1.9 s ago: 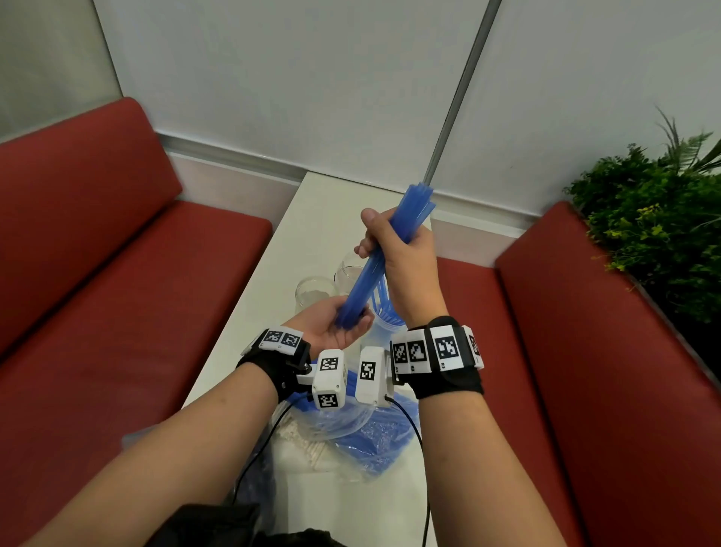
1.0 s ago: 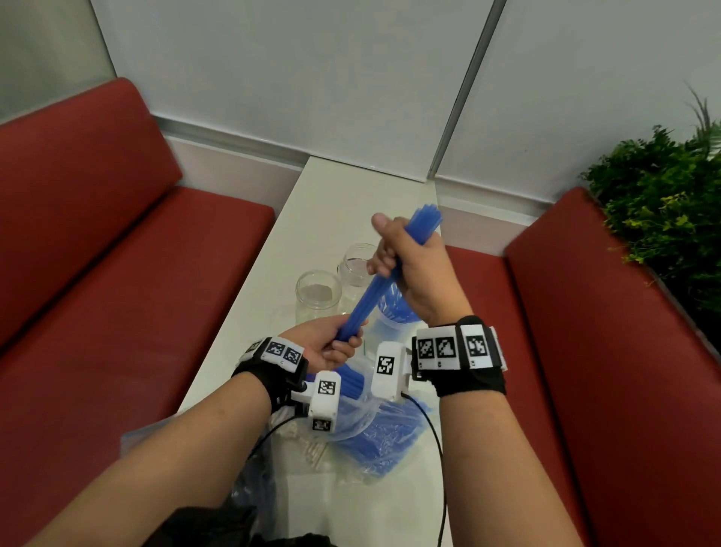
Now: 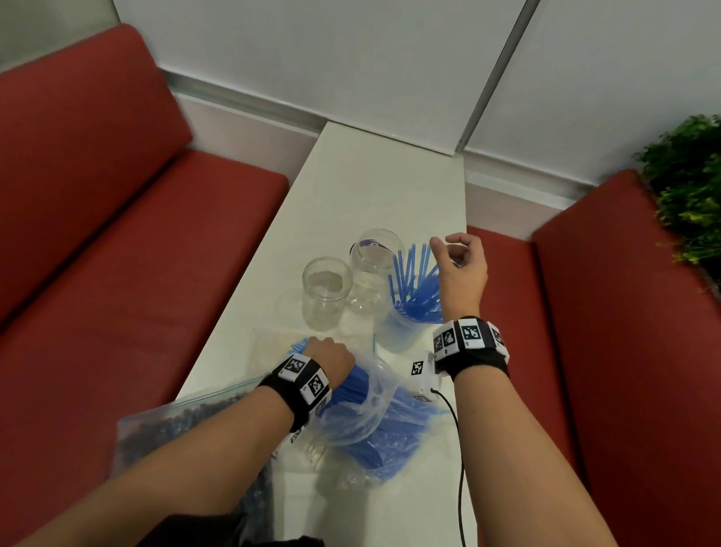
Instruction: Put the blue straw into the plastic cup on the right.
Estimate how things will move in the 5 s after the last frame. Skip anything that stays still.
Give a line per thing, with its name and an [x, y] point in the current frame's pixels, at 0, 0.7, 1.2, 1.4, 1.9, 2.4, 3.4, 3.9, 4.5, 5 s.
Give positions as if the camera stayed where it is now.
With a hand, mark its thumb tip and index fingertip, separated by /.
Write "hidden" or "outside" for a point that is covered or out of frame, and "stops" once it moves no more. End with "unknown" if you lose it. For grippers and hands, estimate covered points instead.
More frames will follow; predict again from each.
bundle of blue straws: hidden [349, 355] [421, 292] [474, 237] [422, 259] [404, 281] [432, 287] hidden hidden hidden
left hand: [340, 365]/[340, 357] [338, 327]/[334, 322] [348, 253]/[358, 240] [365, 292]/[382, 321] [383, 309]/[403, 325] [367, 325]/[374, 336] [336, 386]/[344, 375] [338, 378]/[339, 369] [341, 366]/[343, 348] [405, 274]/[401, 258]
right hand: [436, 240]/[446, 243] [329, 370]/[330, 355] [391, 260]/[395, 285] [438, 191]/[445, 229] [402, 211]/[409, 238] [389, 237]/[404, 269] [424, 247]/[427, 261] [409, 273]/[418, 260] [374, 345]/[354, 325] [356, 325]/[362, 344]

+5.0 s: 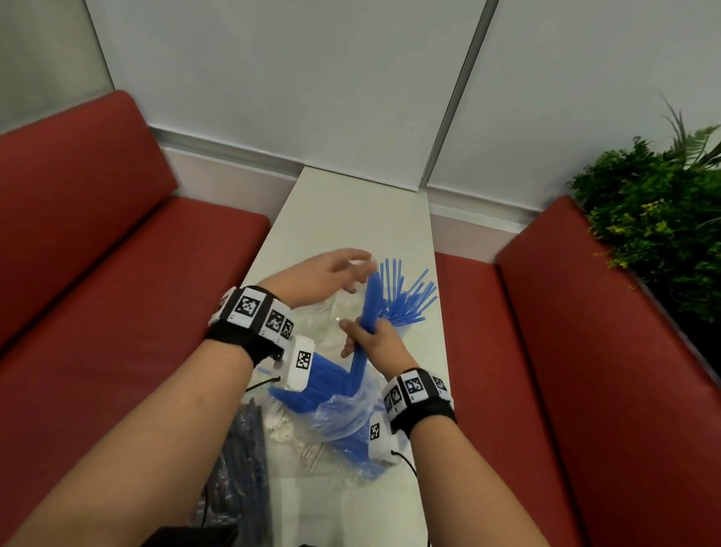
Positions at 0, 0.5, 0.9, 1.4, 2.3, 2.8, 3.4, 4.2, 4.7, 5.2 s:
bundle of blue straws: [364, 332] [390, 244] [390, 254] [376, 270] [412, 273] hidden hidden hidden hidden hidden
bundle of blue straws: hidden hidden hidden hidden hidden hidden hidden [373, 309] [387, 264] [395, 233]
left hand: [375, 264]/[373, 259] [353, 284]/[381, 309] [371, 308]/[371, 319] [370, 317]/[365, 329] [334, 388]/[341, 375] [324, 372]/[328, 372] [326, 356]/[327, 352] [371, 223]/[385, 231] [351, 295]/[360, 303] [339, 305]/[348, 324]
right hand: [340, 322]/[347, 338] [361, 228]/[369, 243] [363, 229]/[386, 254] [352, 232]/[374, 255] [412, 229]/[414, 251] [411, 252]/[417, 244] [349, 338]/[336, 311] [349, 289]/[361, 308] [361, 238]/[372, 257] [382, 192]/[393, 213]

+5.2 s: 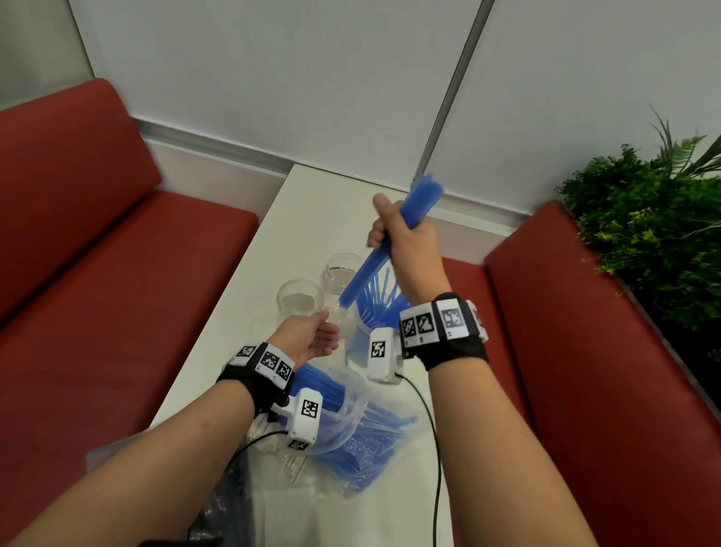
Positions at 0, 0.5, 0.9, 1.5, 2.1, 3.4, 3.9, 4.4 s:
bundle of blue straws: [388, 242] [394, 286] [392, 294] hidden hidden hidden hidden hidden
bundle of blue straws: hidden hidden hidden hidden [328, 377] [365, 278] [377, 258] [397, 285]
left hand: [328, 312]/[336, 333] [317, 403]/[325, 378] [312, 382]/[313, 379] [307, 376]/[310, 372] [309, 369]/[315, 360] [351, 329]/[353, 344] [330, 335]/[341, 346] [327, 389]/[330, 378]
right hand: [374, 200]/[386, 222] [383, 251]/[387, 265] [400, 256]/[407, 245] [364, 292]/[391, 268] [321, 390]/[320, 384] [336, 243]/[351, 264] [364, 207]/[369, 230] [387, 250]/[390, 266]

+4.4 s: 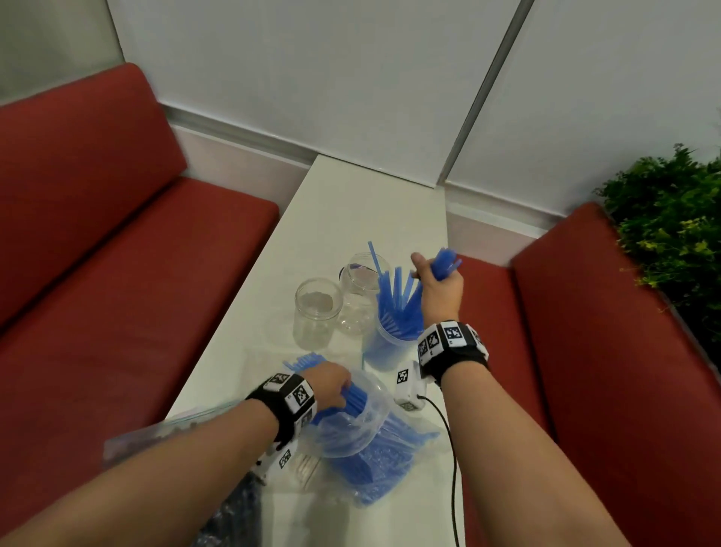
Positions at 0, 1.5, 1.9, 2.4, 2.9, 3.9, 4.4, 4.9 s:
bundle of blue straws: hidden [344, 397] [357, 367] [379, 329] [408, 275] [405, 290] [451, 264] [419, 297]
left hand: [343, 397]/[346, 384] [337, 377]/[335, 374] [386, 332]/[361, 336] [381, 241]/[393, 233] [364, 308]/[384, 321] [353, 333]/[363, 345] [350, 385]/[351, 381] [332, 407]/[346, 383]
right hand: [414, 255]/[415, 272] [340, 406]/[335, 371] [340, 373]/[344, 383] [357, 301]/[360, 324] [383, 245]/[391, 262] [400, 243]/[413, 273] [446, 224]/[449, 252] [405, 271]/[409, 289]

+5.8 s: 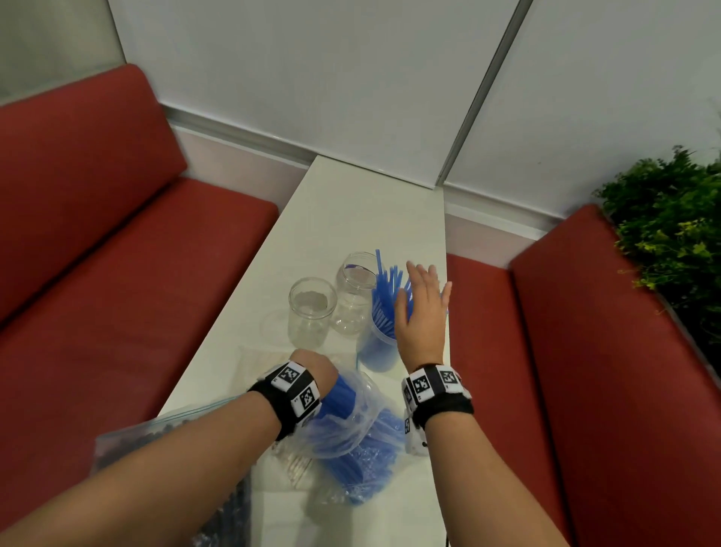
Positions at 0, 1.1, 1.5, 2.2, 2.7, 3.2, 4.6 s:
bundle of blue straws: hidden [407, 275] [393, 288] [425, 293] [412, 298] hidden hidden
left hand: [322, 383]/[319, 377] [356, 307]/[373, 336] [361, 325]/[367, 337] [334, 414]/[338, 402] [327, 406]/[333, 392] [324, 405]/[327, 395] [385, 277]/[392, 280]
right hand: [404, 291]/[409, 266] [392, 233]/[404, 265] [379, 251]/[386, 273] [417, 261]/[420, 283] [399, 274]/[401, 288] [378, 292]/[389, 271] [346, 332]/[355, 355]

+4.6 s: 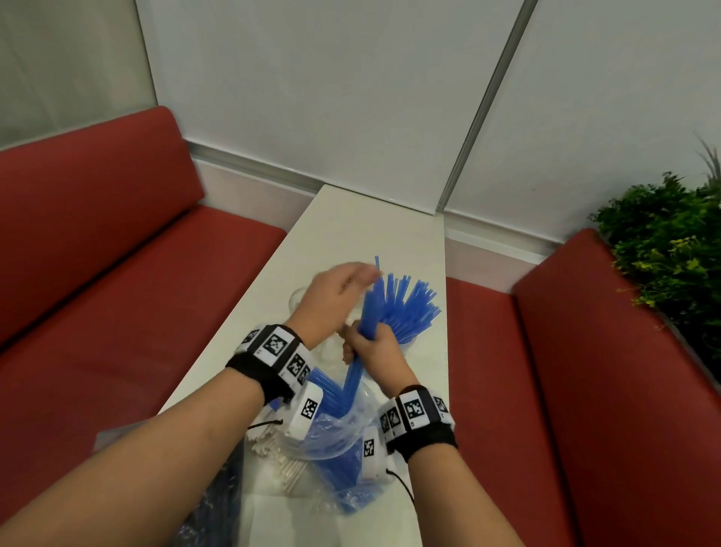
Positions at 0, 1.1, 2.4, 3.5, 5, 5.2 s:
bundle of blue straws: [360, 347] [381, 312] hidden hidden hidden hidden
bundle of blue straws: hidden hidden hidden [334, 383] [378, 318] [398, 312]
left hand: [372, 267]/[380, 274] [351, 360]/[351, 370] [319, 406]/[325, 401] [324, 379]/[324, 369] [342, 342]/[343, 359] [337, 371]/[334, 385]
right hand: [338, 326]/[346, 347] [368, 273]/[379, 295] [392, 287]/[391, 288] [320, 392]/[322, 384] [385, 263]/[393, 292] [397, 260]/[401, 288]

